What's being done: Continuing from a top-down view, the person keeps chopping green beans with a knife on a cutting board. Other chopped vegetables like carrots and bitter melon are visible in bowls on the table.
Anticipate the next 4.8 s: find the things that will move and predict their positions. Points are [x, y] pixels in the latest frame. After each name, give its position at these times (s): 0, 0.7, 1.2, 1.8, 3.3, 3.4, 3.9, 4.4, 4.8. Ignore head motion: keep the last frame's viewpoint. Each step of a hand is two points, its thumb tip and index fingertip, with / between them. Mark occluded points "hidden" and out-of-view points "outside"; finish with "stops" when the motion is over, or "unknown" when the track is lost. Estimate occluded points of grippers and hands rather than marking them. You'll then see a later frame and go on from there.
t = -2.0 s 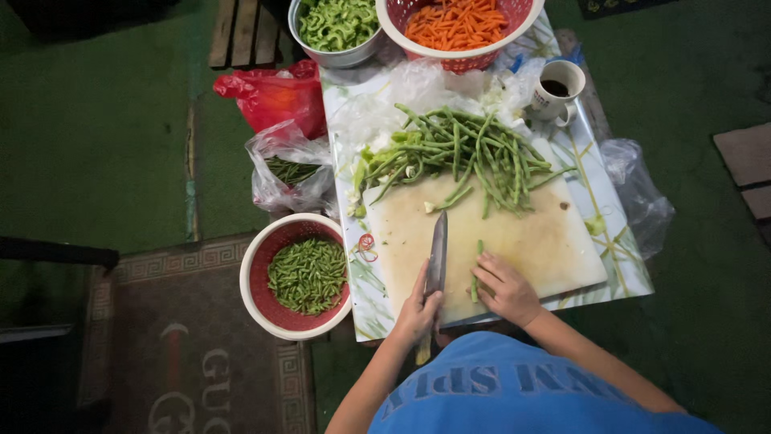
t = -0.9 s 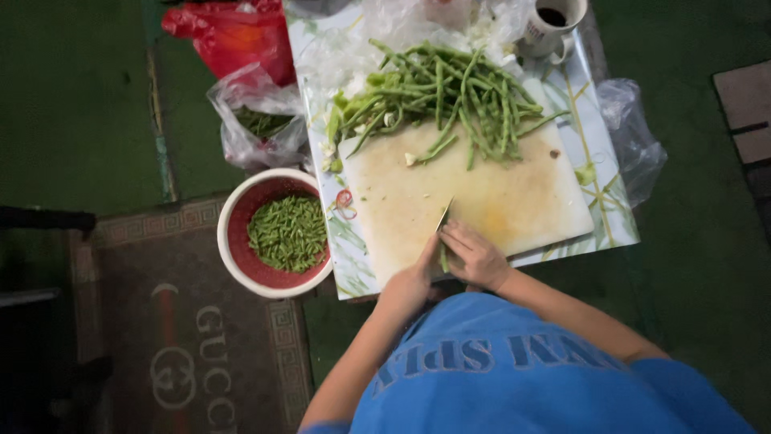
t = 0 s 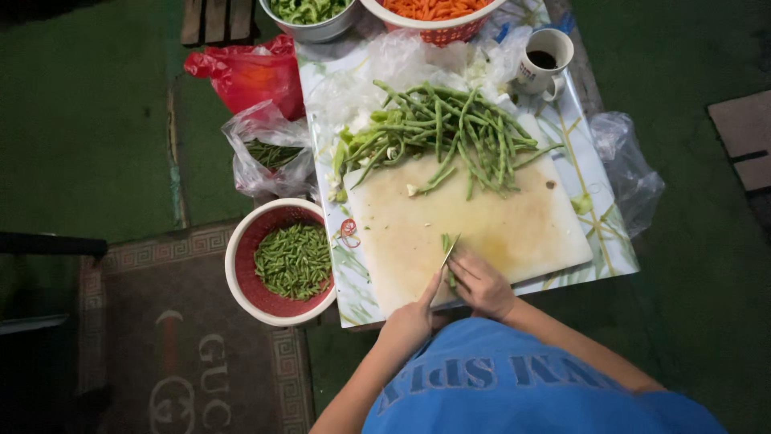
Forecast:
kitchen knife: [443, 263] [447, 257] [450, 257] [451, 253] [384, 245] [386, 243] [382, 246] [385, 249] [432, 267]
green bean: [449, 259] [449, 247] [449, 245] [447, 239] [496, 240] [470, 233] hidden hidden hidden
green bean: [440, 180] [440, 180] [440, 180] [440, 180] [440, 180] [440, 180] [440, 180] [447, 240] [441, 249]
left hand: [431, 311]/[442, 269] [445, 315]/[443, 263] [438, 302]/[447, 262] [442, 288]/[449, 253] [397, 271]/[374, 246] [400, 270]/[377, 244] [396, 272]/[371, 248] [398, 275]/[375, 249] [425, 314]/[429, 273]
right hand: [448, 279]/[445, 260] [444, 282]/[444, 262] [450, 273]/[447, 262] [454, 266]/[452, 264] [481, 214]/[488, 235] [459, 198]/[467, 222] [355, 127]/[356, 128] [444, 256]/[441, 249] [437, 265]/[438, 252]

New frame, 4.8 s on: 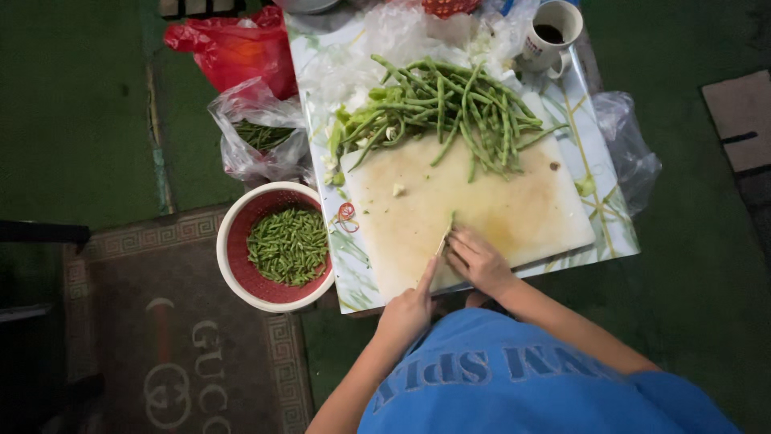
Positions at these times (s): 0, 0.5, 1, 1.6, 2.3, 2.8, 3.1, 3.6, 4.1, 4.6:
kitchen knife: [438, 253] [444, 245] [447, 245] [440, 272] [441, 263] [446, 251] [451, 249] [462, 249] stops
green bean: [472, 169] [472, 169] [472, 169] [464, 169] [469, 230] [467, 236] [471, 250] stops
left hand: [432, 301]/[435, 259] [435, 297]/[443, 252] [429, 297]/[437, 258] [431, 303]/[439, 268] [436, 290]/[440, 254] [437, 287]/[440, 252] [442, 286]/[446, 252] [442, 296]/[459, 257] [450, 303]/[454, 253] [443, 301]/[456, 262]
right hand: [443, 251]/[445, 238] [450, 253]/[447, 241] [456, 253]/[452, 244] [451, 174]/[446, 167] [465, 257]/[459, 244] [454, 252]/[453, 240] [466, 265]/[463, 251] [468, 262]/[465, 244] stops

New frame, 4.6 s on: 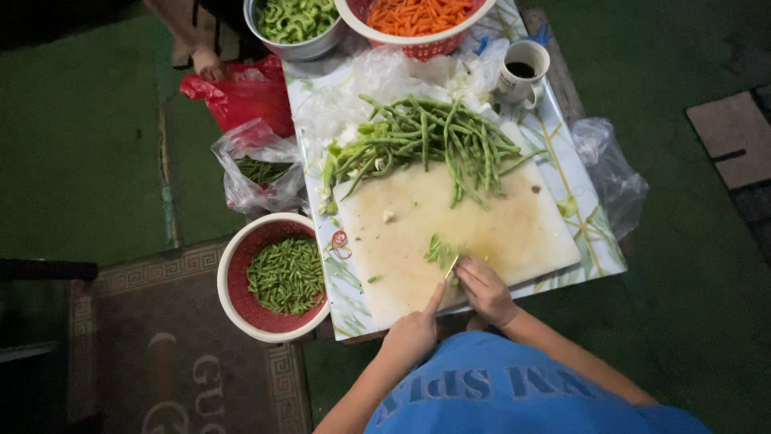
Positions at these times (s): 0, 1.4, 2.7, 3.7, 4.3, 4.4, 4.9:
kitchen knife: [448, 275] [387, 296] [361, 277] [401, 258] [408, 233] [402, 229] [384, 258]
handful of sliced green beans: hidden [445, 252] hidden hidden [285, 255] [238, 260] hidden
left hand: [432, 323]/[444, 284] [394, 322]/[380, 290] [373, 303]/[350, 280] [407, 285]/[396, 251] [413, 278]/[411, 280] [405, 279]/[406, 278] [395, 287]/[382, 253]
right hand: [457, 278]/[454, 268] [445, 267]/[467, 229] [404, 294]/[394, 284] [463, 243]/[475, 259] [261, 230]/[267, 245] [211, 236]/[228, 243] [389, 132]/[380, 114]

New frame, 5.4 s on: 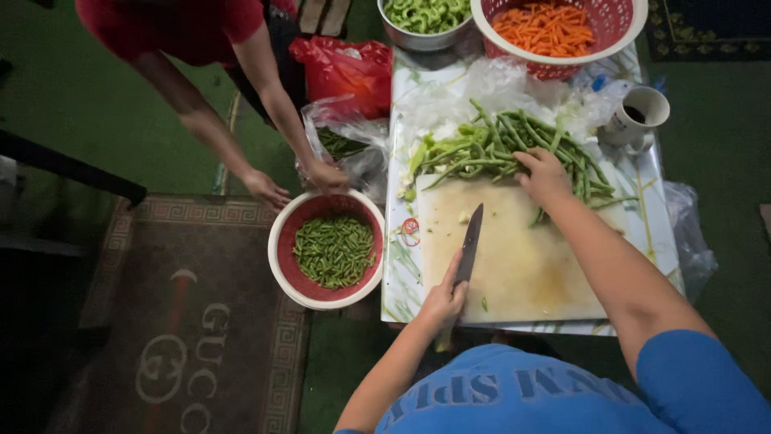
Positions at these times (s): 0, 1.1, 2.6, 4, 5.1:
green bean: hidden [519, 275] [529, 274] [537, 273] [538, 273]
right hand: [519, 172]/[514, 153] [521, 270]/[521, 257] [536, 270]/[526, 253] [530, 264]/[530, 252] [529, 266]/[529, 252]

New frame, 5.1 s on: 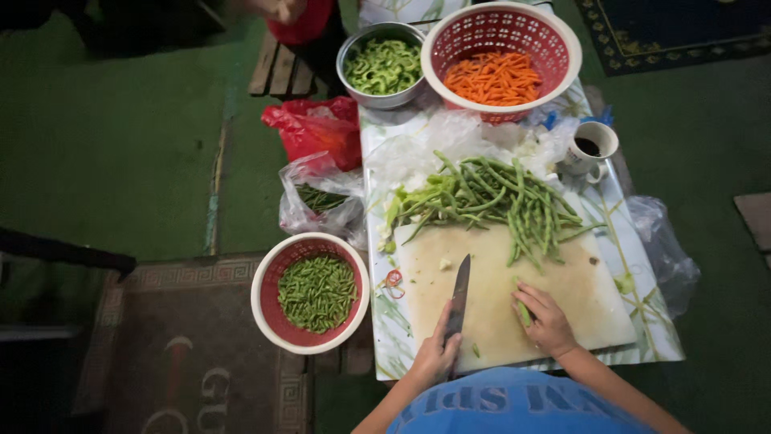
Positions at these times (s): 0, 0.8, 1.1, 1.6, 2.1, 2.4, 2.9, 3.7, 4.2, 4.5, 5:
kitchen knife: [457, 306] [458, 303] [457, 303] [455, 299] [451, 296] [445, 299] [429, 301] [453, 303] [493, 322] [504, 325] [505, 326]
green bean: [524, 312] [527, 311] [527, 311] [527, 310] [525, 304] [528, 307] [516, 316] [516, 318] [514, 333] [514, 330] [511, 323]
left hand: [458, 335]/[450, 301] [458, 335]/[450, 300] [459, 335]/[449, 300] [457, 333]/[447, 297] [454, 328]/[442, 292] [452, 327]/[437, 292] [444, 321]/[418, 297] [469, 331]/[452, 293] [484, 358]/[485, 324] [488, 376]/[495, 339] [487, 377]/[498, 338]
right hand: [515, 306]/[512, 292] [517, 305]/[514, 291] [517, 306]/[515, 292] [516, 303]/[512, 290] [516, 301]/[512, 288] [517, 304]/[514, 290] [512, 313]/[509, 299] [513, 311]/[509, 298] [512, 333]/[506, 318] stops

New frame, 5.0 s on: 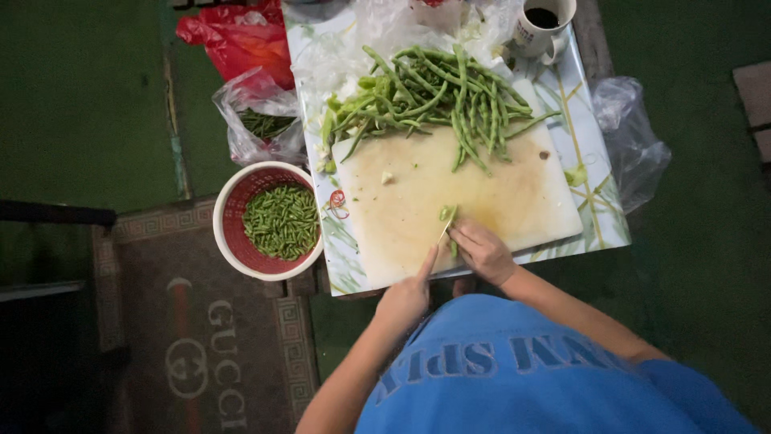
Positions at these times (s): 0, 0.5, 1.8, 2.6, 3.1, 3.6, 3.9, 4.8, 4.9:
kitchen knife: [442, 235] [435, 233] [445, 219] [364, 227] [355, 251] [351, 254] [345, 258] [422, 220] [421, 223]
green bean: [451, 231] [448, 216] [442, 212] hidden hidden [279, 215] hidden hidden hidden
left hand: [424, 285]/[435, 247] [421, 279]/[431, 241] [432, 262]/[442, 222] [367, 253]/[352, 223] [362, 280]/[351, 246] [355, 275]/[349, 244] [348, 284]/[342, 249] [408, 264]/[414, 230] [406, 267]/[415, 231]
right hand: [454, 244]/[448, 229] [442, 253]/[448, 227] [449, 235]/[449, 228] [409, 288]/[389, 251] [451, 248]/[463, 247] [265, 156]/[269, 153] [348, 90]/[357, 99] [436, 232]/[428, 217] [433, 232]/[429, 216]

